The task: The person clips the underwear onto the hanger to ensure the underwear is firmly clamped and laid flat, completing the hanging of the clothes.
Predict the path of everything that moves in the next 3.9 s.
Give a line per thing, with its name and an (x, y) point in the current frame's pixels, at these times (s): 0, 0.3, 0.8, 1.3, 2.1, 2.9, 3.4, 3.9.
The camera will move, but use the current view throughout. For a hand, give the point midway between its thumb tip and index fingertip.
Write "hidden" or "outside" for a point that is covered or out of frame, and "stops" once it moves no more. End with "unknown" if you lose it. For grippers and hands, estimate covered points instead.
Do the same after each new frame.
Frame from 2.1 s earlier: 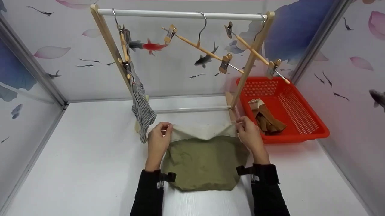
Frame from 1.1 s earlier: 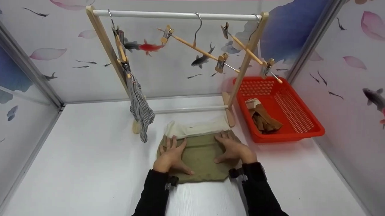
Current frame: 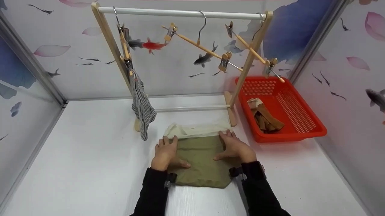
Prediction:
olive green underwear with cream waistband: (200, 155) (199, 156) (200, 155) (200, 156) (197, 156) (208, 157) stops
left hand: (185, 150) (183, 150) (185, 140) (188, 134) (167, 127) (224, 97) (248, 80) (255, 63)
right hand: (220, 145) (220, 146) (221, 140) (218, 141) (217, 140) (265, 79) (274, 71) (274, 69)

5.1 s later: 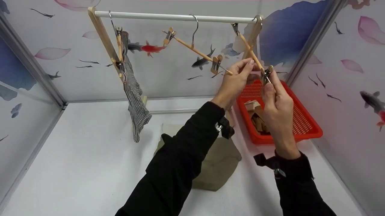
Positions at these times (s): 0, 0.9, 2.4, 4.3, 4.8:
wooden clip hanger: (250, 51) (225, 95) (198, 111) (195, 122) (195, 122)
left hand: (258, 63) (230, 95) (172, 108) (173, 124) (173, 123)
right hand: (270, 77) (254, 111) (223, 109) unknown

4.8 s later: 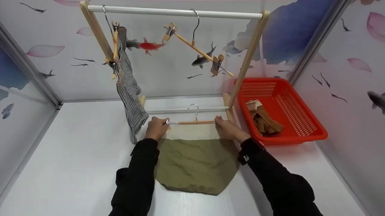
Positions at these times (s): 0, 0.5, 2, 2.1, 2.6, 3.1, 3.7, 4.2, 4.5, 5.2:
olive green underwear with cream waistband: (196, 158) (196, 158) (196, 158) (196, 158) (196, 158) (186, 161) (190, 164) (190, 164) (190, 164) (187, 161)
wooden clip hanger: (195, 122) (195, 123) (196, 123) (196, 123) (196, 123) (198, 120) stops
left hand: (172, 123) (168, 127) (166, 127) (166, 127) (164, 127) (169, 127) (176, 129) (180, 137) (173, 131) (170, 127)
right hand: (224, 121) (218, 129) (171, 123) (170, 124) (170, 122) (170, 116) (171, 114) (172, 112) (173, 112) (171, 115)

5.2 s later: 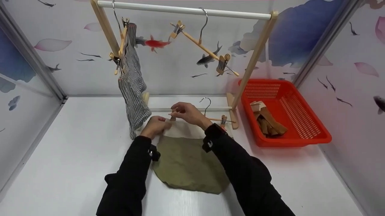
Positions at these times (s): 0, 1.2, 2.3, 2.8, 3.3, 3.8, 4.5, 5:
wooden clip hanger: (204, 118) (201, 118) (200, 117) (201, 117) (199, 121) (199, 122) stops
left hand: (173, 125) (172, 120) (171, 115) (171, 116) (171, 121) (175, 122) (204, 114) (217, 118)
right hand: (175, 113) (176, 114) (175, 112) (178, 113) (176, 122) (177, 124) (226, 123) (229, 130)

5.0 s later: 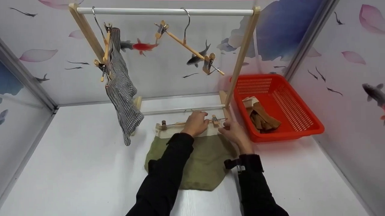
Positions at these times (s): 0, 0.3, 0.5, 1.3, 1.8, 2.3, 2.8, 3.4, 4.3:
left hand: (211, 117) (217, 120) (217, 119) (215, 118) (217, 119) (218, 114) (218, 111) (217, 110) (214, 108)
right hand: (224, 128) (223, 133) (221, 132) (224, 129) (222, 125) (219, 126) (217, 123) (217, 129) (218, 119)

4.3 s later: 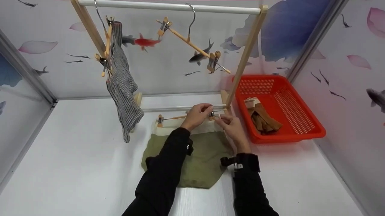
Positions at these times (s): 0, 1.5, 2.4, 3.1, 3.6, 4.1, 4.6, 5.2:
left hand: (215, 108) (214, 106) (215, 110) (216, 113) (210, 115) (199, 117) (195, 121) (192, 123)
right hand: (218, 119) (220, 119) (221, 117) (225, 116) (225, 117) (217, 119) (211, 123) (210, 126)

